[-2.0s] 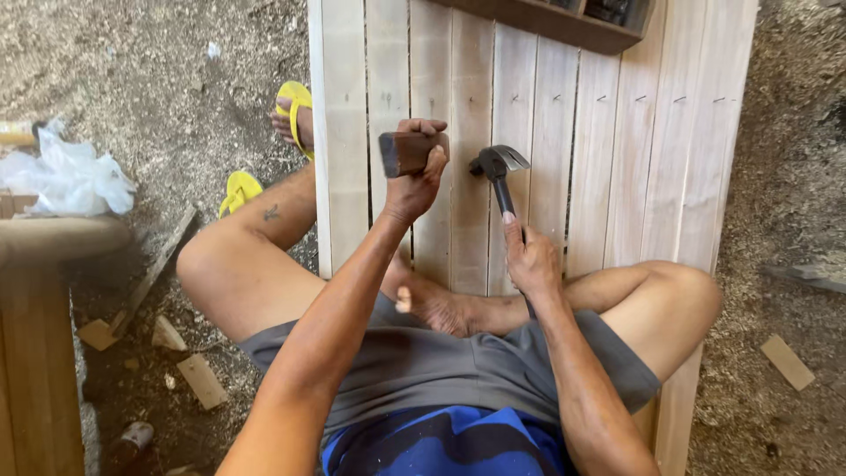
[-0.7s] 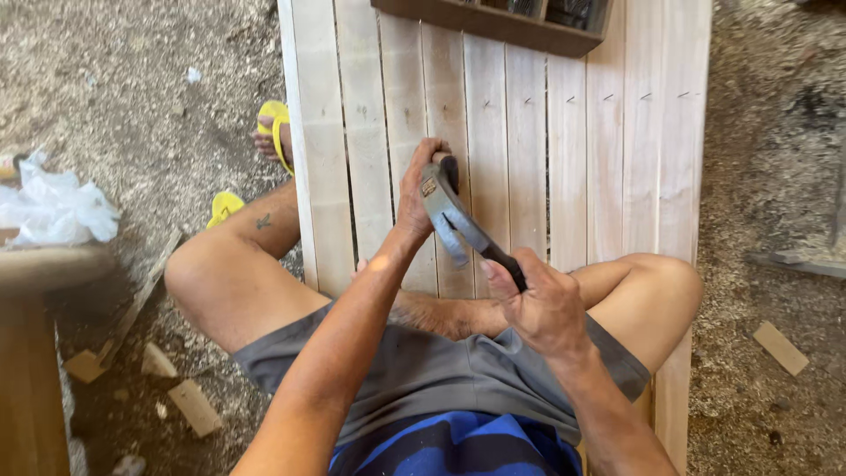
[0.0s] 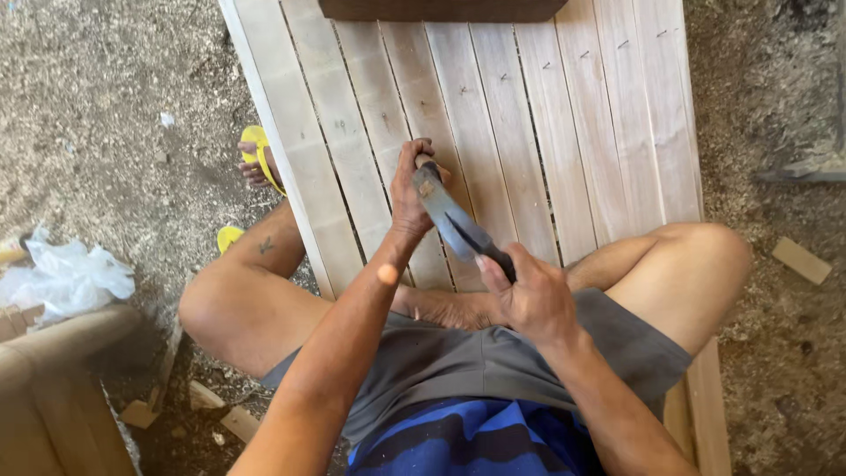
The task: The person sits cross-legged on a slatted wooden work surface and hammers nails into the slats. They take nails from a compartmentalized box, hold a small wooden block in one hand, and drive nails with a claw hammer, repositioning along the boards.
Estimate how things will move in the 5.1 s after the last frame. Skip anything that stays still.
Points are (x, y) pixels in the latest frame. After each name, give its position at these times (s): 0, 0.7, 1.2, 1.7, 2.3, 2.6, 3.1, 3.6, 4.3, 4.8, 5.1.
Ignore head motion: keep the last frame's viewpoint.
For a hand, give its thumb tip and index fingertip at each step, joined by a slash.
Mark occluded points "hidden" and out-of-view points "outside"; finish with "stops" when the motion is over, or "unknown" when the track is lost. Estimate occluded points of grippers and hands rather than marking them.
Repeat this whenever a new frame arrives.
claw hammer with black handle: (469, 235) (531, 149) (502, 95) (500, 109) (478, 178) (539, 174) (587, 203) (544, 230) (523, 226) (517, 102) (575, 104)
dark brown tapered wooden block: (426, 167) (422, 176) (425, 179) (421, 177) (420, 198) (417, 158) (453, 145) (466, 152) (459, 160) (464, 175) (462, 178)
left hand: (436, 169)/(429, 152) (430, 170)/(421, 147) (433, 164)/(421, 145) (425, 162)/(422, 149) (447, 180)/(435, 164) (443, 154)/(434, 135) (463, 149)/(453, 129) (487, 161)/(469, 139) (474, 168)/(464, 144) (473, 162)/(466, 152) (473, 165)/(468, 154)
right hand: (483, 266)/(506, 266) (543, 203)/(539, 219) (499, 141)/(500, 158) (486, 143)/(495, 153) (494, 197)/(509, 220) (552, 204)/(554, 228) (589, 252)/(583, 241) (544, 253)/(552, 243) (555, 253)/(555, 246) (522, 139)/(523, 157) (551, 139)/(539, 149)

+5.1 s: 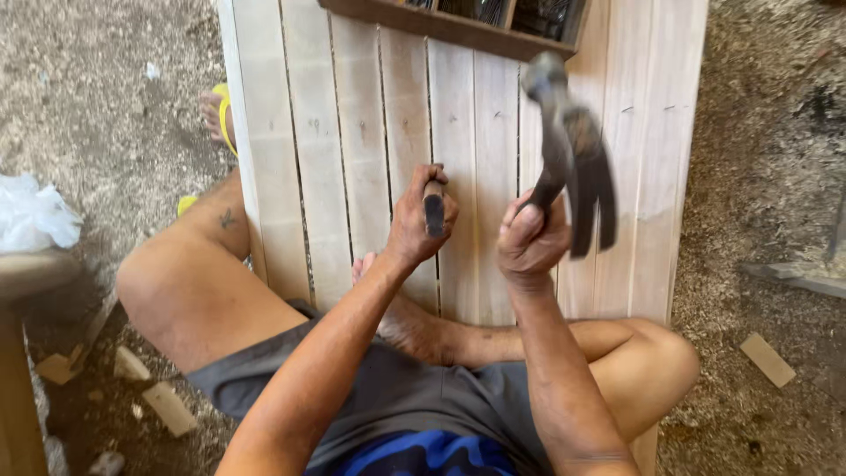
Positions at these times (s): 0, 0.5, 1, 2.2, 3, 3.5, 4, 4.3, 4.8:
claw hammer with black handle: (558, 165) (471, 160) (523, 221) (843, 166) (673, 146) (698, 155) (836, 140) (778, 95) (784, 89)
dark brown tapered wooden block: (434, 209) (425, 201) (450, 221) (700, 55) (686, 51) (687, 48) (695, 46) (696, 43) (702, 37)
left hand: (448, 198)/(445, 186) (441, 203)/(443, 188) (480, 219)/(476, 201) (682, 78)/(696, 46) (679, 76)/(685, 47) (680, 79)/(683, 49) (673, 78)/(683, 48) (683, 76)/(691, 38) (689, 74)/(696, 37)
right hand: (523, 197)/(514, 201) (473, 185)/(484, 198) (520, 253)/(527, 261) (801, 218)/(749, 222) (676, 183)/(658, 200) (683, 190)/(667, 202) (768, 194)/(729, 201) (761, 157)/(725, 171) (757, 151)/(728, 169)

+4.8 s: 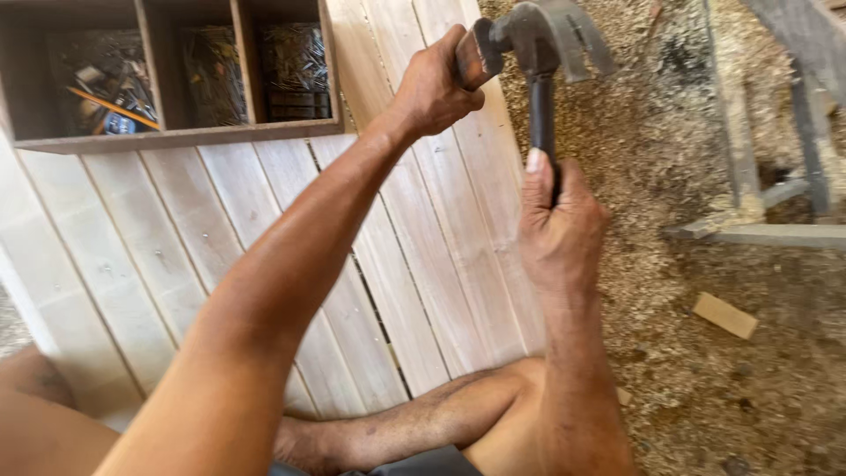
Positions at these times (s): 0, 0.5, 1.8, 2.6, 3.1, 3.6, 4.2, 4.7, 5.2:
claw hammer with black handle: (542, 99) (685, 264) (463, 197) (473, 208) (493, 125) (451, 201) (424, 212) (441, 222) (457, 155)
dark brown tapered wooden block: (476, 56) (464, 64) (473, 55) (417, 80) (425, 76) (441, 68) (420, 76) (379, 97) (389, 91)
left hand: (482, 93)/(471, 57) (474, 93)/(469, 70) (478, 93)/(473, 69) (435, 120)/(423, 103) (436, 119)/(423, 102) (438, 115)/(431, 96) (439, 119)/(426, 98) (387, 137)/(380, 117) (399, 140)/(384, 115)
right hand: (539, 169)/(533, 188) (604, 307)/(561, 292) (465, 229)/(474, 242) (477, 233)/(476, 256) (506, 187)/(503, 212) (453, 246)/(454, 245) (428, 242)/(447, 255) (445, 244)/(452, 263) (463, 211)/(459, 237)

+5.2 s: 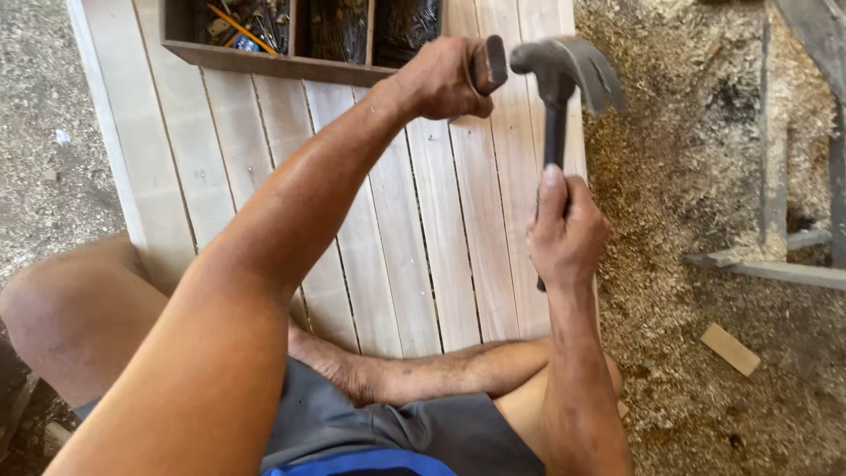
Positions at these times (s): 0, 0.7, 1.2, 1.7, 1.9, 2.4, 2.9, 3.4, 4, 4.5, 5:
claw hammer with black handle: (555, 126) (473, 177) (461, 192) (468, 197) (474, 190) (431, 132) (465, 176) (411, 180) (463, 184) (530, 214) (491, 180)
dark brown tapered wooden block: (488, 65) (486, 52) (458, 60) (342, 81) (354, 93) (352, 86) (350, 93) (349, 96) (354, 89) (312, 163) (325, 219)
left hand: (485, 112)/(477, 87) (484, 96)/(476, 79) (473, 56)/(468, 46) (368, 118)/(356, 94) (372, 125)/(362, 101) (370, 123)/(365, 96) (369, 127)/(358, 105) (370, 126)/(360, 102) (364, 124)/(358, 89) (368, 143)/(375, 118) (383, 203)/(386, 173)
right hand: (550, 177)/(536, 204) (478, 222)/(480, 226) (461, 222)/(475, 237) (462, 221)/(473, 240) (475, 215)/(475, 238) (446, 187)/(454, 206) (447, 213)/(446, 220) (419, 207)/(436, 213) (470, 213)/(489, 220) (527, 240)/(542, 256) (487, 207)/(496, 222)

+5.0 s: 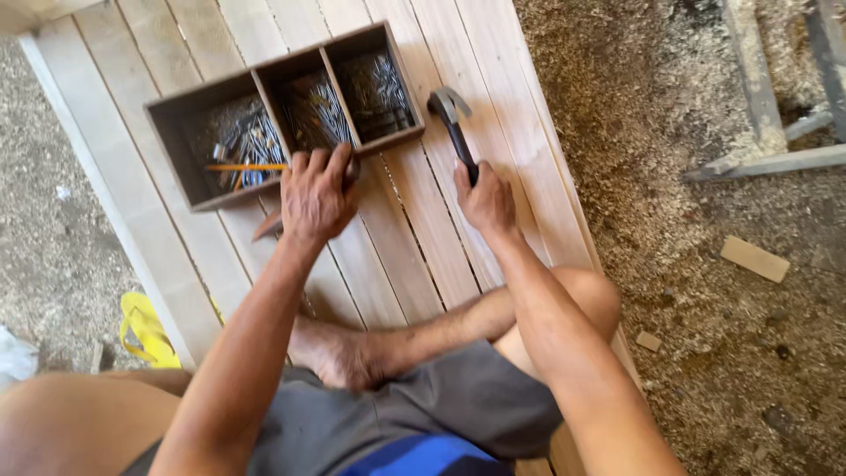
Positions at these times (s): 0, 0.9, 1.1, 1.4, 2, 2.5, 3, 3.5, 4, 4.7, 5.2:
claw hammer with black handle: (457, 138) (472, 141) (511, 161) (562, 199) (520, 261) (529, 267) (532, 304) (538, 347) (551, 372) (555, 370) (515, 386)
dark brown tapered wooden block: (301, 206) (318, 246) (341, 275) (348, 285) (358, 304) (351, 298) (387, 336) (444, 362) (528, 331) (537, 388) (516, 414)
left hand: (354, 179)/(348, 150) (374, 206)/(367, 165) (401, 249)/(398, 205) (407, 262)/(407, 220) (427, 275)/(420, 236) (420, 266)/(419, 232) (441, 320)/(442, 294) (504, 367)/(508, 342) (559, 340)/(549, 313) (554, 406)/(539, 373) (574, 429)/(578, 392)
right hand: (459, 164)/(474, 179) (480, 178)/(501, 200) (516, 184)/(540, 196) (562, 221)/(584, 233) (511, 296)/(534, 290) (531, 290)/(551, 283) (553, 301)/(571, 292) (549, 379)/(568, 377) (547, 383)/(566, 386) (576, 393)/(593, 368) (648, 451)/(613, 394)

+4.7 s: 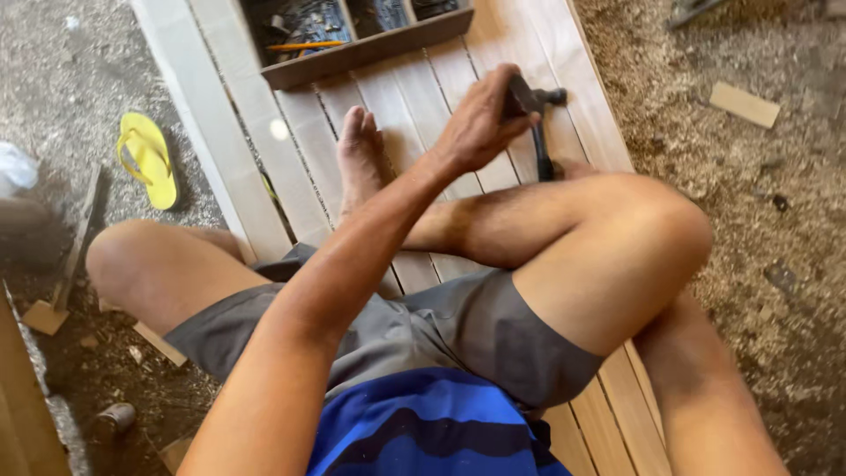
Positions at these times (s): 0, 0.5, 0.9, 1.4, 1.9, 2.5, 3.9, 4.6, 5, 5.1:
claw hammer with black handle: (539, 143) (494, 104) stops
dark brown tapered wooden block: (516, 100) (496, 134) (631, 153) (700, 170) (669, 162) (677, 162) (592, 170) (606, 163) (695, 153) (689, 150)
left hand: (533, 119)/(517, 80) (554, 142)/(554, 83) (631, 197)/(647, 131) (572, 162)/(580, 105) (580, 166)/(554, 93) (583, 171)/(558, 96) (567, 129)/(550, 79) (560, 134)/(539, 77) (566, 151)/(550, 93) (564, 153)/(569, 84)
right hand: (564, 186)/(580, 158) (625, 118)/(592, 106) (620, 163)/(619, 122) (743, 168)/(743, 167) (696, 149)/(702, 146) (682, 158)/(721, 146) (579, 173)/(597, 168) (622, 176)/(648, 165) (727, 142)/(738, 144) (717, 139)/(726, 139)

